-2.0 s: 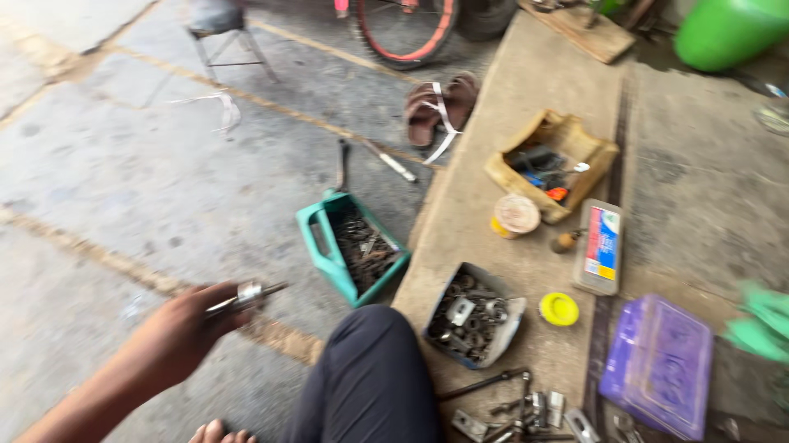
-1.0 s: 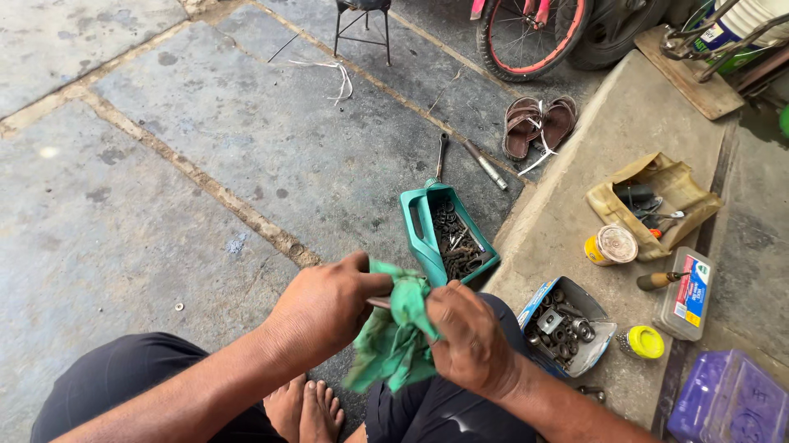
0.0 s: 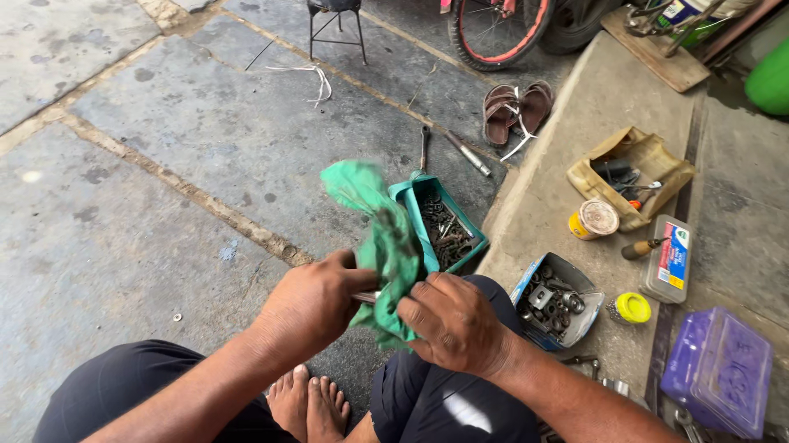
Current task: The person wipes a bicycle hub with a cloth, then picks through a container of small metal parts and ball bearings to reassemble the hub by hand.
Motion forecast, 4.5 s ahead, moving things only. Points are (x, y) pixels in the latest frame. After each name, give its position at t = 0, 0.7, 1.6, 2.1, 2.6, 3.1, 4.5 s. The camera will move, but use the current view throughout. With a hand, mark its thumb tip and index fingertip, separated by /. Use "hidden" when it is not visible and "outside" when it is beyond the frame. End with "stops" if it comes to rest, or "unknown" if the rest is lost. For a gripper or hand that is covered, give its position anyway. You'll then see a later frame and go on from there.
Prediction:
chrome bicycle hub with axle: (366, 297) (351, 235) (392, 316) (377, 299) (361, 309) (373, 312) (374, 312)
bright green cloth: (385, 252) (433, 309) (423, 324) outside outside stops
left hand: (360, 301)/(373, 285) (363, 255)/(359, 255) (391, 329)/(388, 289) (393, 312)/(378, 306) (369, 325)/(350, 312) (381, 327)/(362, 314) (385, 326)/(369, 319)
right hand: (400, 324)/(402, 300) (447, 284)/(436, 280) (433, 321)/(435, 300) outside/(623, 438) (549, 327)/(559, 307) (581, 340)/(587, 328) (571, 324)/(570, 312)

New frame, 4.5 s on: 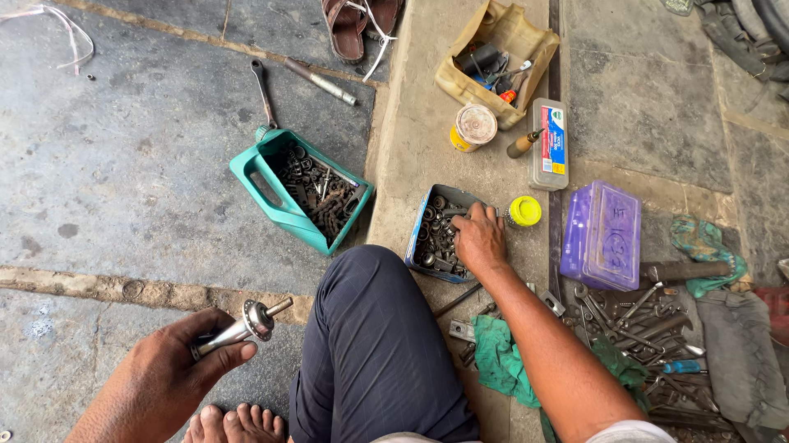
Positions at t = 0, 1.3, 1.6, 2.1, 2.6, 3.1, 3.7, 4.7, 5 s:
chrome bicycle hub with axle: (234, 333) (238, 335) (242, 336) (247, 331) (234, 330) (240, 336) (245, 335) stops
left hand: (251, 348)/(233, 340) (256, 351)/(238, 347) (259, 352)/(240, 347) (258, 350)/(238, 336) (249, 348)/(227, 336) (252, 353)/(234, 342) (259, 354)/(239, 344) stops
right hand: (457, 236)/(454, 225) (476, 233)/(463, 227) (447, 219)/(432, 202) (471, 264)/(447, 247) (462, 221)/(447, 211) (462, 230)/(455, 225) (443, 215)/(442, 217) (464, 230)/(466, 225) (479, 213)/(476, 204)

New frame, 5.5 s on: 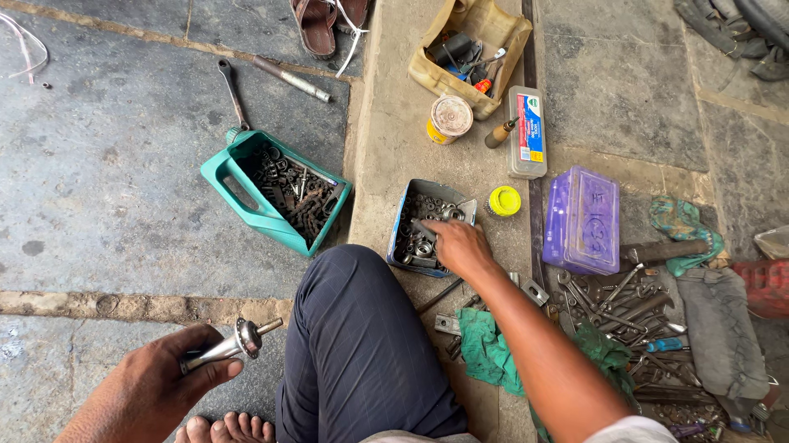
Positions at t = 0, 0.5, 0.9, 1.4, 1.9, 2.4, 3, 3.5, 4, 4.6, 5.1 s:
chrome bicycle hub with axle: (224, 349) (227, 351) (226, 350) (228, 351) (227, 352) (227, 353) (253, 342) (234, 344) (230, 345) (234, 342) (241, 342)
small metal axle nut: hidden hidden hidden hidden hidden (446, 217) (404, 238) (297, 298) (298, 303) (290, 313) (291, 322)
left hand: (238, 366)/(221, 355) (239, 368)/(223, 357) (237, 368)/(218, 355) (236, 369)/(221, 360) (236, 370)/(219, 361) (238, 371)/(220, 361) (275, 356)/(267, 343) (247, 372)/(239, 342) (238, 378)/(228, 341) (235, 368)/(227, 340) (238, 365)/(226, 342)
right hand: (444, 237)/(428, 225) (461, 221)/(464, 204) (467, 223)/(459, 212) (465, 247)/(446, 233) (457, 225)/(445, 208) (442, 222)/(444, 217) (409, 249)/(410, 226) (306, 306)/(298, 286) (306, 309)/(295, 290) (292, 305)/(300, 307) (284, 310)/(276, 296)

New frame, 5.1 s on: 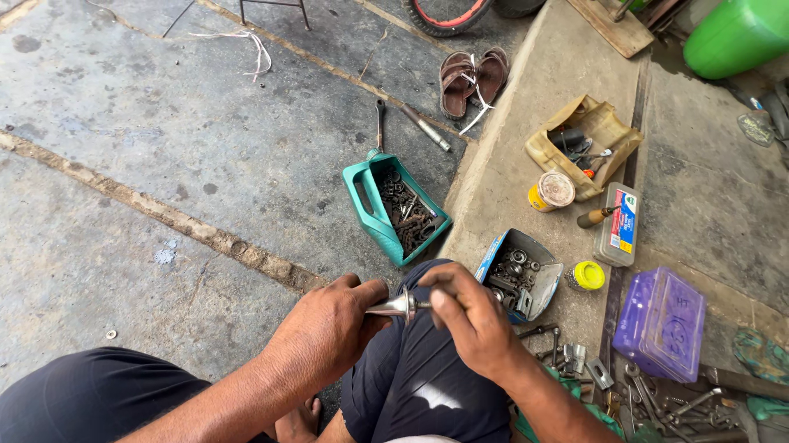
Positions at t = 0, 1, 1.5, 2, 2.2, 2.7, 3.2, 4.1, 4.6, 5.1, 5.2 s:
chrome bicycle hub with axle: (392, 306) (397, 308) (347, 256) (335, 257) (398, 300) (364, 255) (358, 242) (365, 248) (385, 267) (391, 272) (372, 257)
left hand: (387, 321)/(380, 303) (391, 322)/(385, 302) (374, 269)/(357, 262) (360, 276)/(353, 271) (403, 304)/(393, 294) (386, 270)/(374, 265) (382, 259)/(373, 259) (385, 265)/(373, 263) (394, 277)/(379, 273) (396, 282)/(380, 269) (386, 269)/(370, 264)
right hand: (433, 292)/(423, 283) (437, 289)/(424, 278) (468, 260)/(418, 224) (485, 257)/(435, 228) (485, 248)/(428, 222) (486, 241)/(427, 217) (491, 241)/(431, 213) (490, 239)/(433, 210) (478, 242)/(427, 212) (471, 245)/(419, 212) (473, 255)/(420, 218)

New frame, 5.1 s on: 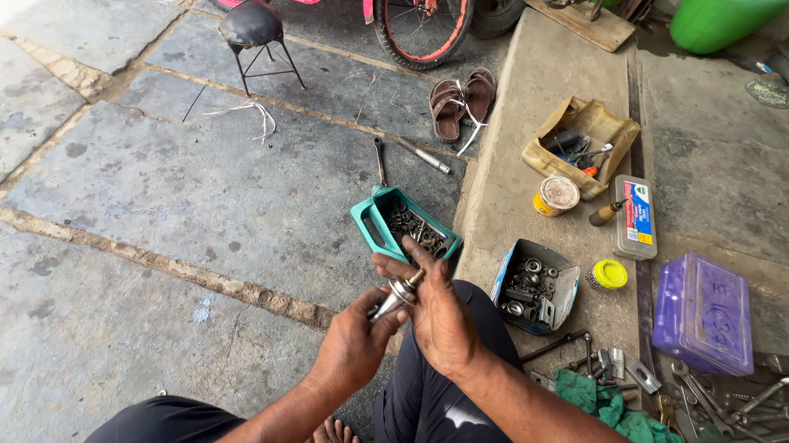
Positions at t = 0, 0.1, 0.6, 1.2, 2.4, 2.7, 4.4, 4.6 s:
chrome bicycle hub with axle: (393, 300) (373, 289) (386, 306) (405, 339) (711, 247) (699, 241) (628, 279) (628, 279)
left hand: (397, 309)/(384, 299) (386, 298)/(374, 295) (387, 319)/(374, 306) (390, 348)/(387, 321) (356, 320)/(362, 304) (363, 327)/(370, 310) (381, 347)/(384, 320) (383, 349)/(385, 320)
right hand: (451, 261)/(406, 238) (454, 271)/(408, 244) (413, 306)/(411, 287) (431, 341)/(434, 303) (660, 279)/(690, 275) (648, 275)/(685, 267) outside outside

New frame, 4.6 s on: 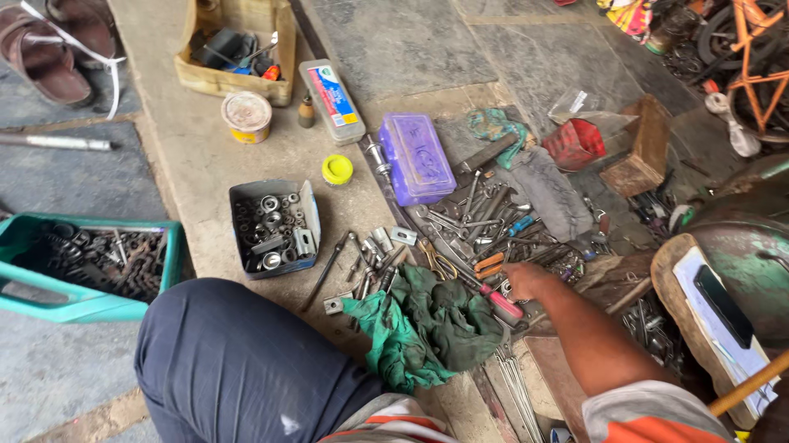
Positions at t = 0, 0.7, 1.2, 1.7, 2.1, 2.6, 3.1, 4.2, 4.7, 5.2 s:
steel hub shell without axle: hidden (306, 283) (67, 438) outside outside outside outside (140, 421) (100, 427) (104, 422)
blue box of small metal parts: (274, 228) (274, 228) (274, 228) (274, 228) (274, 228) (274, 228) (274, 228) (274, 228) (312, 224) (285, 212)
left hand: (142, 427)/(128, 390) (233, 406)/(196, 333) outside/(125, 393) outside/(100, 419) outside outside outside/(39, 432) (183, 413)/(144, 400) (149, 406)/(137, 415) (146, 410)/(140, 415)
right hand: (512, 300)/(506, 270) (320, 301)/(302, 261) outside/(16, 422) outside outside outside outside (320, 216)/(333, 222) (352, 236)/(357, 227) (335, 212)/(340, 207)

